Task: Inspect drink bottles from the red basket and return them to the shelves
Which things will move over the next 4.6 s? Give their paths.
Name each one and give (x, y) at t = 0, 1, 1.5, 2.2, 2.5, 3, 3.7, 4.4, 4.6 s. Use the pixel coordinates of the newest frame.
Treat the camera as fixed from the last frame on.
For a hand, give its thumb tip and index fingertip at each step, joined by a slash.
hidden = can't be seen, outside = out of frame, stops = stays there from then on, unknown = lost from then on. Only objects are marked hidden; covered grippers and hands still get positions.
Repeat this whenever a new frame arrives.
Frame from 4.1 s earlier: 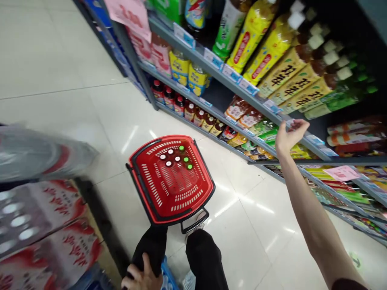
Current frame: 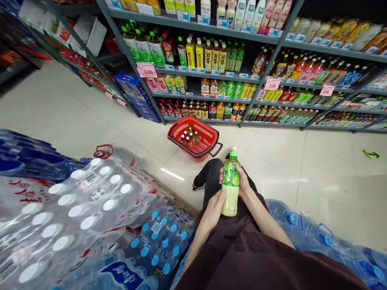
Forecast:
left hand: (225, 190)/(232, 193) (225, 191)/(222, 193) (228, 193)/(228, 198) (226, 190)/(227, 195) stops
right hand: (234, 166)/(223, 161) (222, 170)/(224, 161) (231, 173)/(224, 164) (229, 170)/(225, 164) (229, 169)/(225, 164) (230, 169)/(225, 164) (225, 170)/(226, 163) stops

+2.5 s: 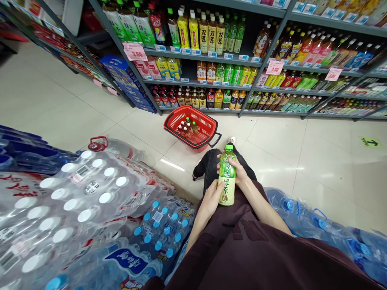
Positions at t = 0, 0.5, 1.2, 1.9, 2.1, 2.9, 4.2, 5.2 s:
left hand: (223, 181)/(226, 185) (224, 181)/(227, 184) (225, 181)/(224, 183) (226, 181)/(224, 184) (226, 181)/(224, 183) (226, 181)/(224, 184) (230, 190)/(230, 180) (228, 186)/(229, 186)

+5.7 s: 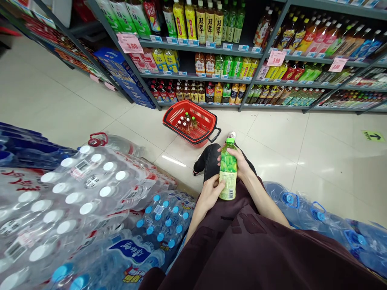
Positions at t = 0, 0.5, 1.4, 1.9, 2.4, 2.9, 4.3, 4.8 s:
green tea bottle with green cap: (228, 170) (228, 170) (226, 171) (228, 168) (226, 167) (227, 169) (206, 174) (205, 175)
left hand: (226, 180)/(227, 182) (225, 180)/(226, 184) (224, 177)/(226, 180) (225, 176)/(227, 172) (226, 176)/(226, 169) (230, 182)/(220, 171) (197, 171)/(209, 168) (196, 171)/(208, 169)
right hand: (227, 150)/(225, 146) (225, 150)/(223, 147) (223, 160)/(225, 145) (228, 155)/(229, 143) (226, 149)/(228, 142) (227, 148)/(227, 143) unknown

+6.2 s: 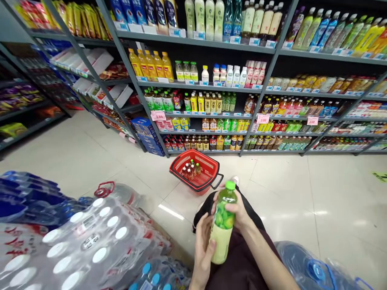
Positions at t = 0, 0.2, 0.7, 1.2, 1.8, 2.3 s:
green tea bottle with green cap: (223, 223) (235, 214) (238, 214) (226, 211) (229, 210) (238, 199)
left hand: (212, 235)/(208, 215) (222, 240)/(226, 219) (235, 253)/(228, 219) (213, 226)/(220, 224) (223, 226)/(221, 221) (226, 222)/(216, 212)
right hand: (225, 205)/(221, 188) (249, 188)/(236, 183) (254, 182)/(237, 179) (241, 184)/(234, 181) (233, 200)/(231, 193) (242, 195)/(242, 186)

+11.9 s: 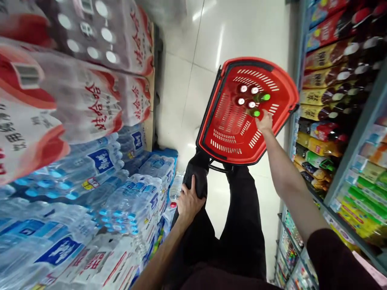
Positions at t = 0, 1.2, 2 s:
green tea bottle with green cap: (253, 113) (221, 163) outside
left hand: (200, 195)/(192, 176) (175, 206)/(183, 186) (141, 263)/(151, 248)
right hand: (256, 119)/(262, 110) (217, 185)/(220, 183) outside

